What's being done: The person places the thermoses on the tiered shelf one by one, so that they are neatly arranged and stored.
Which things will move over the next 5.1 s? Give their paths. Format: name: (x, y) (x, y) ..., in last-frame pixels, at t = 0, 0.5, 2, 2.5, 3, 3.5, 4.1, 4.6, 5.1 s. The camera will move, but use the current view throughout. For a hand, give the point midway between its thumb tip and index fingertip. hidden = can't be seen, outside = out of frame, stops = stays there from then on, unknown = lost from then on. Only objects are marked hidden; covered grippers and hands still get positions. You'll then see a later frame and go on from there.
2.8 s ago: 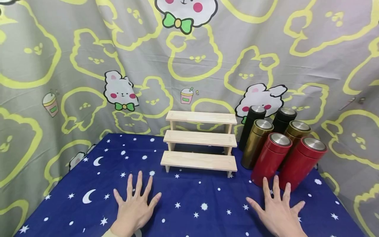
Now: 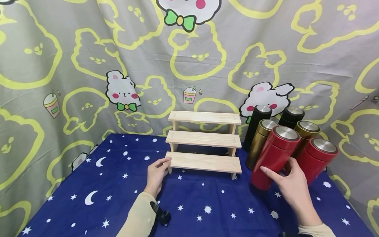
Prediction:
red thermos: (274, 157) (261, 151) (222, 134) (211, 126) (201, 117) (198, 109) (198, 98) (195, 92) (192, 88)
right hand: (273, 162) (259, 155) (221, 137) (209, 129) (200, 119) (196, 111) (195, 100) (194, 93) (192, 90)

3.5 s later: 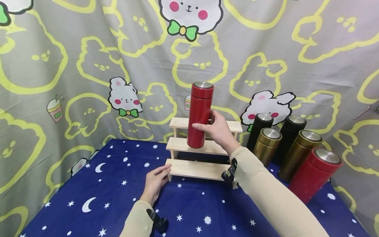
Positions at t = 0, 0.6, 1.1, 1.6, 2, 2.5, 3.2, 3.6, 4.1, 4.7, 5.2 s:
red thermos: (200, 115) (198, 105) (196, 98) (194, 95) (193, 95) (193, 97) stops
right hand: (197, 117) (197, 106) (195, 100) (193, 97) (192, 96) (192, 99) (190, 100) (197, 103) (214, 116) (249, 145) (282, 168)

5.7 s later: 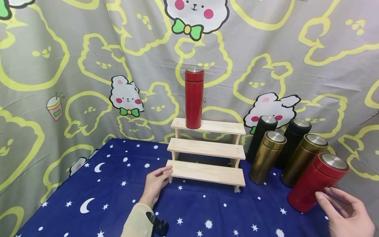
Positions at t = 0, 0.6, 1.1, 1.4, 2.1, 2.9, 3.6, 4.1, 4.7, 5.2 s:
red thermos: (317, 182) (317, 182) (318, 182) (318, 182) (317, 183) (302, 177) (279, 161) (266, 149) (255, 133) (250, 126)
right hand: (326, 191) (330, 196) (320, 191) (312, 187) (313, 190) (301, 183) (275, 167) (261, 154) (253, 138) (248, 130)

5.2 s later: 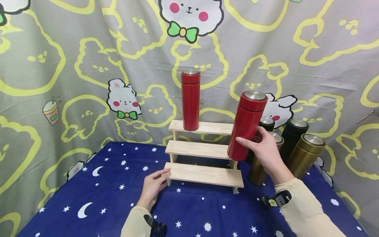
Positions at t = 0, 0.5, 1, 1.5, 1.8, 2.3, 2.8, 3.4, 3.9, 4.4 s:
red thermos: (246, 126) (243, 118) (238, 109) (237, 103) (235, 101) stops
right hand: (245, 131) (241, 123) (236, 113) (235, 107) (233, 104) (234, 105) (233, 106) (243, 106) (247, 115) (255, 132)

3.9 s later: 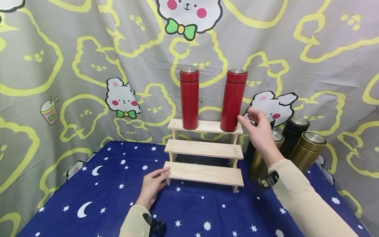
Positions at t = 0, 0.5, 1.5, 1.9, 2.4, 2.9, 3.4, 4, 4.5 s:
right hand: (246, 113) (254, 131) (287, 162) (284, 165) (277, 164) (273, 163) (270, 162) (267, 162) (266, 162)

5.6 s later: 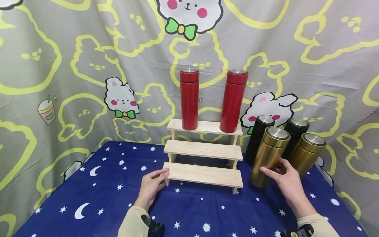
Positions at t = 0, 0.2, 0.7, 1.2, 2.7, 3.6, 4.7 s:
gold thermos: (269, 157) (271, 156) (273, 152) (270, 148) (241, 140) (222, 136) (207, 132)
right hand: (269, 163) (271, 161) (272, 158) (269, 154) (241, 145) (223, 141) (208, 138)

